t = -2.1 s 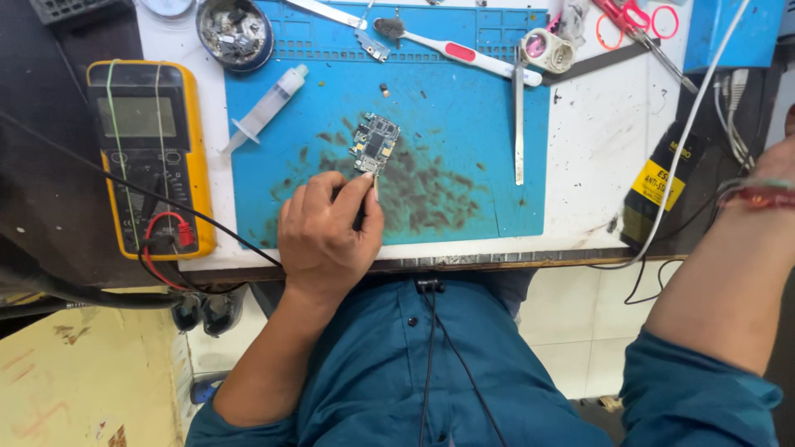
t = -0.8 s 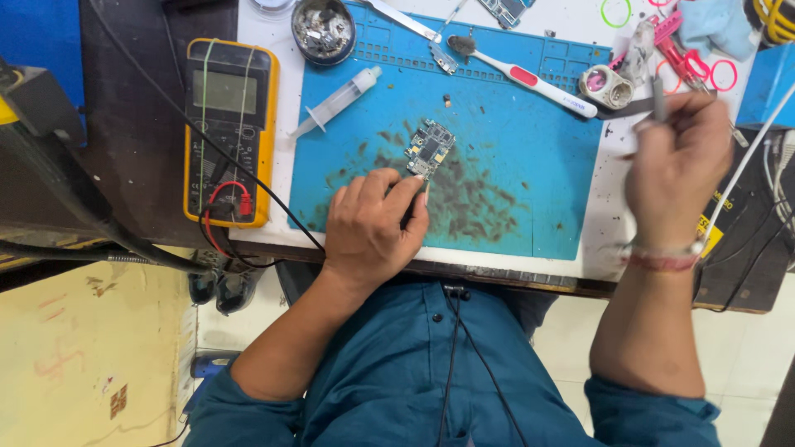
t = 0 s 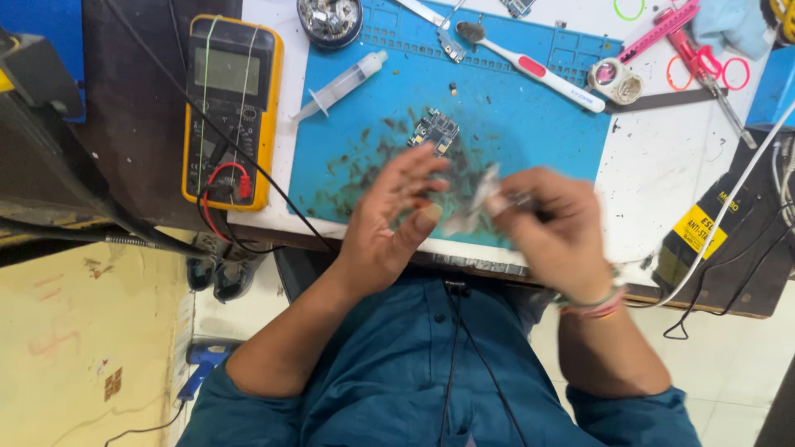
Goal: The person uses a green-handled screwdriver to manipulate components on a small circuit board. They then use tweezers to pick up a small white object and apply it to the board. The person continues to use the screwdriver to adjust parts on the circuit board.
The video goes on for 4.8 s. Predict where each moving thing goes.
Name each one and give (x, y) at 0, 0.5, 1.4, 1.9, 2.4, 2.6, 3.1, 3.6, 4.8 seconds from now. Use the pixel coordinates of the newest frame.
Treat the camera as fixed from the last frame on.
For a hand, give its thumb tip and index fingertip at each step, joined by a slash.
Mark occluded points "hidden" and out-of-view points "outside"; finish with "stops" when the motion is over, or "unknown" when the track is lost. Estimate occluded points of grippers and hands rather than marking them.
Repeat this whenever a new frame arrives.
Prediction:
metal tweezers: (522, 200) (503, 184) (463, 225) (470, 232) (479, 237) (466, 230) (456, 222) (447, 219) hidden
small white cloth: (478, 202) (426, 199) (413, 175) (434, 232) (437, 236) (440, 233) (436, 234) (432, 241) (486, 226)
left hand: (433, 218)/(434, 170) (406, 189)/(411, 185) (385, 171)/(393, 168) (433, 235)/(428, 207) (440, 224)/(439, 217) (438, 222)/(439, 215) (437, 223)/(437, 215) (437, 219)/(441, 210) (483, 285)/(473, 274)
right hand: (506, 203)/(505, 198) (505, 204)/(506, 170) (453, 228)/(456, 211) (468, 234)/(474, 227) (469, 236)/(474, 221) (472, 229)/(471, 221) (466, 234)/(461, 221) (450, 251)/(457, 236) (496, 266)/(475, 228)

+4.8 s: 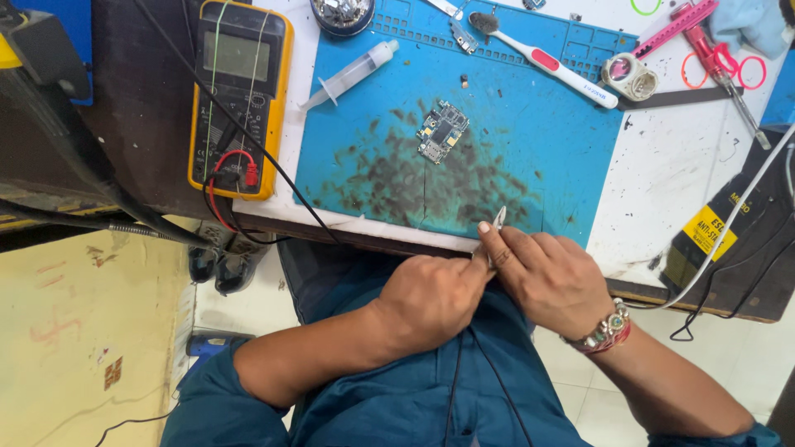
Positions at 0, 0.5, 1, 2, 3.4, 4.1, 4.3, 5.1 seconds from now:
metal tweezers: hidden (575, 228) (558, 245) (505, 191) (502, 194) (503, 194) (508, 192) (500, 195)
small white cloth: (498, 221) (542, 233) (512, 246) (476, 179) (472, 181) (473, 181) (481, 176) (470, 181)
small circuit board: (442, 132) (442, 132) (442, 132) (436, 120) (432, 120) stops
left hand: (491, 281)/(481, 270) (467, 244)/(479, 220) (466, 239)/(474, 235) (424, 176)/(426, 151) stops
right hand: (505, 262)/(485, 223) (529, 237)/(517, 229) (493, 250)/(491, 233) (453, 175)/(461, 166) (447, 175)/(455, 166) (451, 172)/(461, 164) (458, 167)/(473, 162) (451, 177)/(459, 166)

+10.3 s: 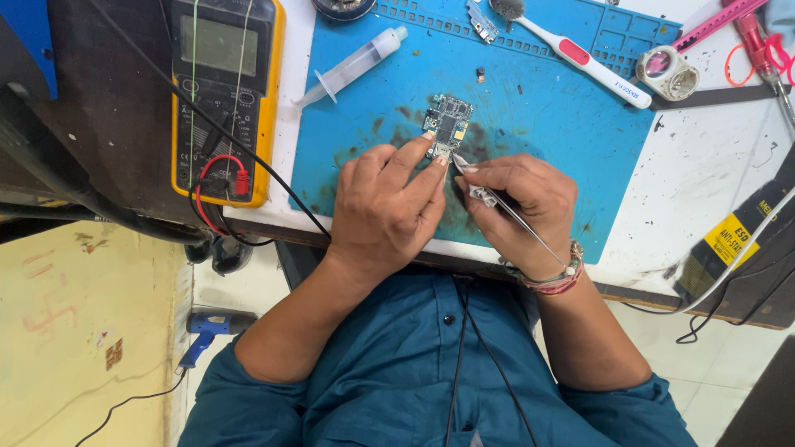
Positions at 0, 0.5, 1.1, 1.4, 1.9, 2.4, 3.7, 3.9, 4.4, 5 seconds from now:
metal tweezers: (511, 211) (524, 218) (635, 177) (625, 189) (569, 178) (565, 185) (543, 200) (522, 205) stops
small white cloth: (481, 194) (483, 199) (472, 196) (574, 118) (582, 110) stops
plastic flux syringe: (354, 65) (354, 65) (354, 65) (354, 65) (371, 65) (441, 149) (382, 107) stops
left hand: (436, 184)/(441, 158) (448, 198)/(451, 161) (452, 190)/(466, 167) (517, 126)/(560, 45) (373, 90)/(358, 52) (423, 153)/(426, 120) (422, 149)/(409, 119) (439, 171)/(436, 148) stops
right hand: (468, 193)/(473, 177) (460, 202)/(473, 188) (724, 191)/(613, 155) (658, 182)/(629, 140) (540, 166)/(560, 143) (532, 173)/(540, 151) (512, 178)/(512, 164) (495, 189)/(501, 176) (492, 194)/(494, 184) (493, 193)/(497, 184)

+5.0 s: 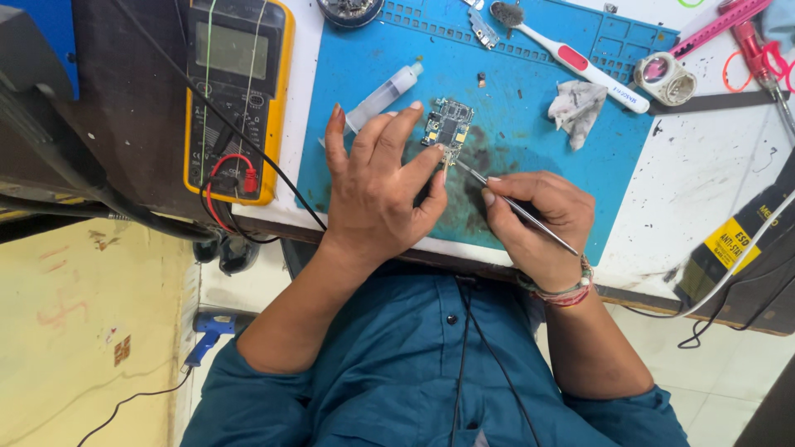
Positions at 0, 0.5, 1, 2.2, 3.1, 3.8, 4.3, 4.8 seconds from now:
metal tweezers: (518, 209) (521, 207) (521, 205) (603, 135) (603, 135) (603, 135) (603, 135) (687, 187)
small circuit board: (447, 130) (447, 129) (449, 128) (453, 140) (443, 144) (448, 145) (431, 149) (431, 149)
green-handled soldering tool: hidden hidden hidden hidden hidden (716, 129) outside (706, 192)
flat metal file: (714, 102) (714, 102) (714, 102) (714, 102) (714, 102) (687, 107) outside outside
left hand: (440, 175)/(435, 152) (441, 174)/(436, 151) (443, 174)/(438, 151) (436, 170)/(422, 123) (431, 175)/(425, 138) (437, 175)/(432, 137) (509, 214)/(510, 163) (655, 205)/(695, 148)
right hand: (491, 194)/(495, 184) (493, 190)/(497, 181) (492, 191)/(496, 181) (566, 192)/(620, 156) outside (713, 121)/(714, 112) outside outside

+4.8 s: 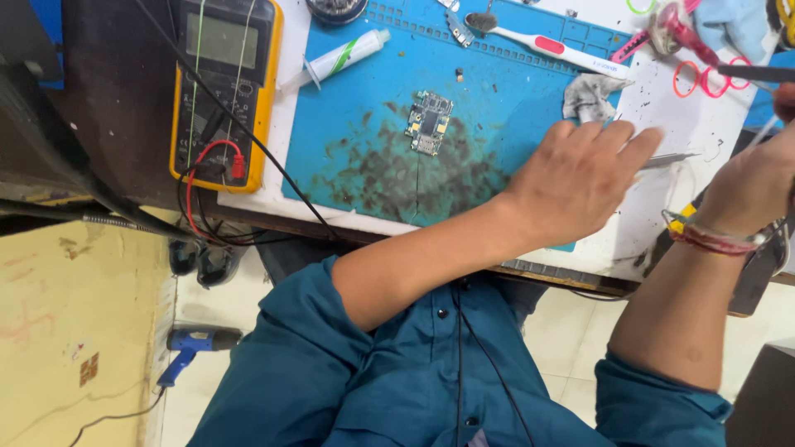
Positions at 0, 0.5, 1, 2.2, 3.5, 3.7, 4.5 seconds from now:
metal tweezers: (656, 161) (626, 166) stops
small circuit board: (429, 123) (429, 123) (429, 123) (429, 123) (407, 121) stops
green-handled soldering tool: (673, 167) (565, 170) (617, 230) (679, 209) (507, 208) stops
flat metal file: (758, 73) (555, 144) (541, 173) (548, 178) (563, 167) stops
left hand: (629, 182)/(661, 125) (520, 262)/(496, 260) (479, 228)/(479, 213) (486, 233)/(477, 232) (411, 195)/(417, 167) stops
right hand: (782, 126)/(766, 111) (552, 174)/(550, 157) (597, 204)/(597, 196) (625, 182)/(633, 189) (476, 196)/(486, 191) stops

